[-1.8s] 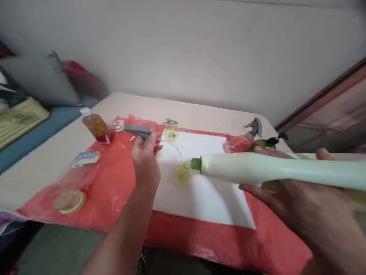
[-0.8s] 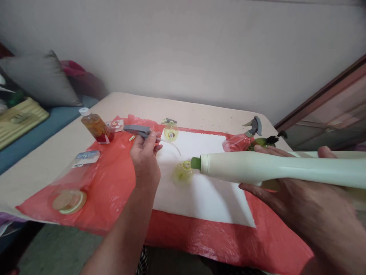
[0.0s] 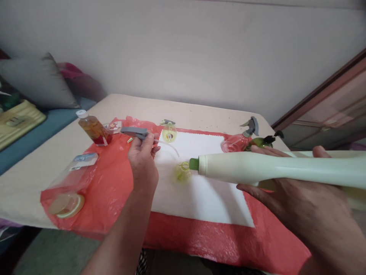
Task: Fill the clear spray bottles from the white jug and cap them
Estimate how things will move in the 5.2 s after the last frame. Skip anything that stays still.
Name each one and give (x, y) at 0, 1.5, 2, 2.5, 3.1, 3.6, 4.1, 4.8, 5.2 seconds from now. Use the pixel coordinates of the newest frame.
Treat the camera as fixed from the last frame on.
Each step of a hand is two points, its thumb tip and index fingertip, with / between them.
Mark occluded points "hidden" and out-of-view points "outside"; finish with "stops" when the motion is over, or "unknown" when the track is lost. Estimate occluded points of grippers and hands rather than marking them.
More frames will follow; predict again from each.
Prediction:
white detergent jug: (279, 170) (278, 170) (277, 170) (276, 170) (229, 153) (207, 130) (214, 129) stops
smooth clear yellow bottle: (182, 173) (182, 173) (182, 173) (182, 173) (182, 173) (182, 173) (183, 174) (200, 170) (198, 171)
grey spray head with tube: (139, 134) (139, 134) (138, 134) (137, 134) (127, 132) (144, 128) (185, 148) (164, 137) (173, 140)
left hand: (151, 133)/(152, 134) (150, 133)/(152, 134) (150, 133)/(152, 134) (149, 133)/(151, 133) (139, 130)/(144, 132) (157, 133)/(160, 132) (193, 158)/(192, 157) (171, 137)/(174, 140) (184, 142)/(182, 145)
right hand: (243, 178)/(251, 148) (250, 177)/(249, 148) (249, 175)/(246, 151) (247, 179)/(247, 153) (235, 151)/(241, 157) (215, 145)/(217, 141) (178, 185)/(187, 162) (195, 183)/(210, 162) (191, 186)/(207, 164)

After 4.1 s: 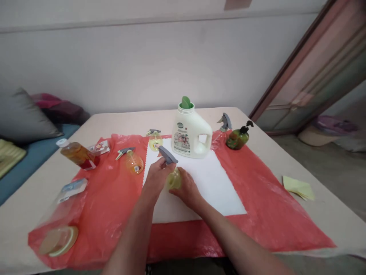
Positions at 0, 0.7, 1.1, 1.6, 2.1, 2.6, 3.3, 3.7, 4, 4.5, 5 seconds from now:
smooth clear yellow bottle: (174, 180) (182, 173) (181, 175) (183, 177) (178, 178) (181, 183) (180, 178) (177, 180) (178, 180) (178, 181) (178, 186)
grey spray head with tube: (168, 156) (144, 151) (152, 152) (157, 151) (153, 152) (157, 152) (153, 148) (145, 154) (145, 156) (147, 154) (151, 155)
left hand: (176, 163)/(176, 162) (150, 149)/(155, 151) (162, 152)/(162, 154) (165, 154)/(168, 154) (159, 152)/(161, 154) (165, 155)/(168, 156) (156, 151)/(164, 155) (154, 150)/(164, 159) (154, 150)/(166, 158) (160, 153)/(170, 157) (166, 157)/(171, 161)
right hand: (172, 192)/(176, 168) (182, 186)/(191, 164) (179, 190)/(189, 167) (190, 175)/(187, 168) (184, 188)/(180, 169) (191, 174)/(171, 186) (179, 193)/(186, 169) (176, 198)/(187, 172) (183, 193)/(185, 178) (176, 198)/(187, 174) (189, 188)/(178, 180)

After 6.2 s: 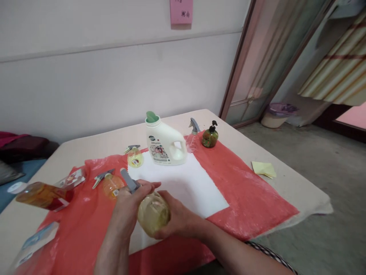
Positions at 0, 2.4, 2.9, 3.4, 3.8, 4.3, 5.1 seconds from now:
smooth clear yellow bottle: (153, 213) (200, 156) stops
grey spray head with tube: (129, 181) (204, 140) stops
ribbed clear yellow bottle: (113, 186) hidden (162, 175) (155, 203) (146, 215) (154, 218) (171, 182)
grey spray head with pale green trigger: (103, 176) hidden (151, 135) (113, 178) (104, 186) (111, 188) (26, 237)
right hand: (153, 241)/(153, 197) (175, 176)/(180, 164) (172, 182)/(160, 172) (164, 194)/(148, 209) (155, 212)/(142, 208) (165, 198)/(150, 198) (166, 196)/(171, 176)

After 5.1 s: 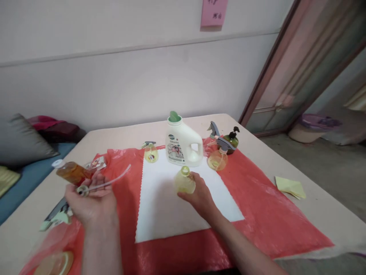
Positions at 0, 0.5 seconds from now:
ribbed clear yellow bottle: (184, 182) (169, 190)
grey spray head with pale green trigger: (66, 205) (88, 193)
left hand: (75, 182)/(88, 182) (101, 173)/(111, 176)
right hand: (179, 195)/(185, 176) (166, 203)/(173, 176)

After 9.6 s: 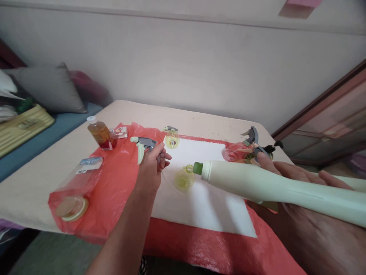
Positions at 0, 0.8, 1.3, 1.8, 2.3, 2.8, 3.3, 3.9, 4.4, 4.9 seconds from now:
right hand: (278, 197)/(248, 165) (274, 197)/(250, 162) (276, 200)/(248, 162) (276, 198)/(253, 157) (275, 198)/(253, 159) (275, 198)/(248, 160) unknown

